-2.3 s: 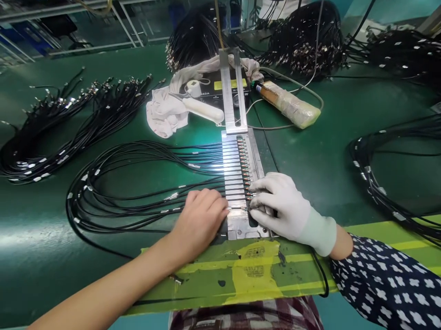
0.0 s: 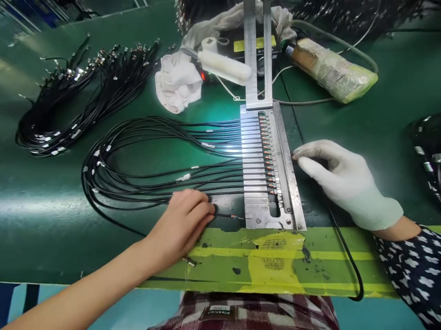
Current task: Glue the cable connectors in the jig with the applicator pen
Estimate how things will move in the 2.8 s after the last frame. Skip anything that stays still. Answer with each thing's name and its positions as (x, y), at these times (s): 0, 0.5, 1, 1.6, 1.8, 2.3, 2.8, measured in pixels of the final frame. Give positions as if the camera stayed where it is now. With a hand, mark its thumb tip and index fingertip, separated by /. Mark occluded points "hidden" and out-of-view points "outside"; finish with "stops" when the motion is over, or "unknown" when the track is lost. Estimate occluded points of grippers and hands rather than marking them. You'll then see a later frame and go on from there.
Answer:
black cable with connectors: (220, 215) (256, 198) (258, 199) (259, 200) (262, 193) (223, 197) hidden
left hand: (208, 217)/(213, 216) (234, 204)/(253, 196) (236, 204)/(256, 195) (248, 206)/(264, 199) (255, 199)/(273, 195) (147, 254)/(157, 254) unknown

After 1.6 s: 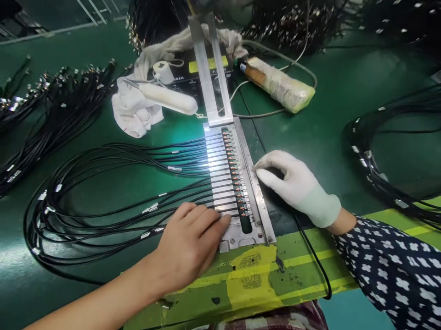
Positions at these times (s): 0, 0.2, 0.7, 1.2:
black cable with connectors: (233, 216) (235, 208) (196, 221) hidden
black cable with connectors: (63, 276) (63, 276) (72, 281) hidden
left hand: (219, 227)/(235, 217) (225, 219)/(243, 211) (111, 310)/(124, 305) unknown

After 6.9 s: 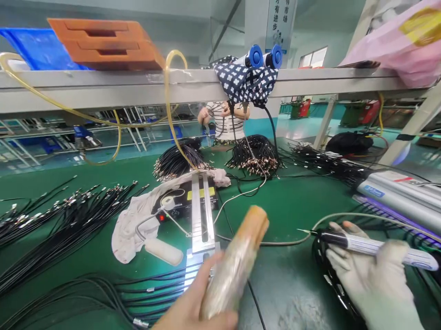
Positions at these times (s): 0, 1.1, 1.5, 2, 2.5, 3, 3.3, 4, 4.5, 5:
applicator pen with printed barrel: hidden (261, 257) (246, 276) (241, 273) (242, 272) (244, 273) (245, 274) (241, 269) (244, 273) (241, 270)
plastic-wrapped pen holder bottle: (234, 266) (226, 209) stops
left hand: (234, 299)/(225, 251) (193, 257)/(191, 257) (190, 262)/(191, 262) (191, 258)/(191, 262) stops

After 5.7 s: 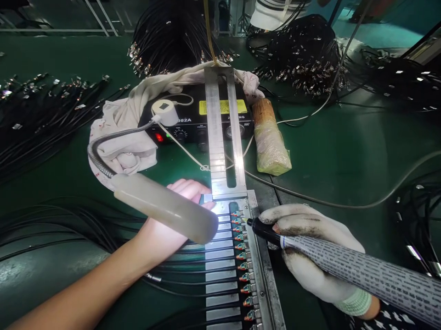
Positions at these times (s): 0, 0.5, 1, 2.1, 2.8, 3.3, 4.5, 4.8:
applicator pen with printed barrel: (338, 262) (352, 276) (341, 271) (344, 274) (341, 267) (344, 273) (345, 288) (344, 287)
right hand: (279, 245)/(277, 235) (292, 255)/(290, 241) (281, 254)/(277, 240) (287, 255)/(280, 245) (281, 252)/(276, 237) (285, 254)/(278, 242) (290, 265)/(281, 254) (290, 264)/(281, 254)

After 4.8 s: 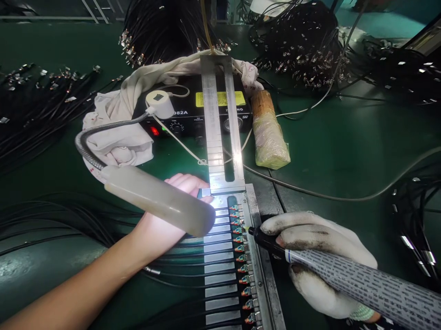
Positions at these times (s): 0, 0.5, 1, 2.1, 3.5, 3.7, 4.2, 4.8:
applicator pen with printed barrel: (341, 277) (343, 271) (361, 307) (348, 295) (356, 320) (355, 317) (351, 318) (346, 309)
right hand: (288, 256)/(279, 246) (283, 257)/(278, 242) (302, 273)/(295, 265) (291, 270)/(284, 262) (294, 289)/(285, 279) (292, 287)/(285, 275) (297, 293)/(290, 287) (298, 283)/(292, 282)

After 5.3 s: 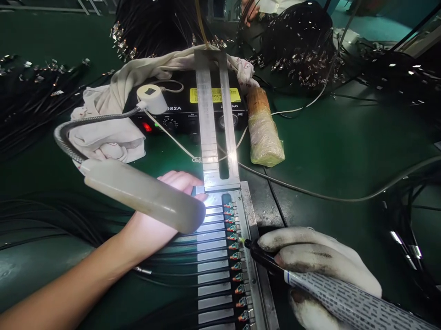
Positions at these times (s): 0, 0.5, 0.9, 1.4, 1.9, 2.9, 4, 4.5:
applicator pen with printed barrel: (335, 297) outside (346, 325) outside (345, 326) outside outside outside
right hand: (285, 273)/(277, 266) (303, 316)/(296, 300) (297, 298)/(286, 287) (297, 305)/(288, 295) (298, 307)/(286, 288) (304, 319)/(292, 308) outside/(296, 310) (306, 318)/(291, 303)

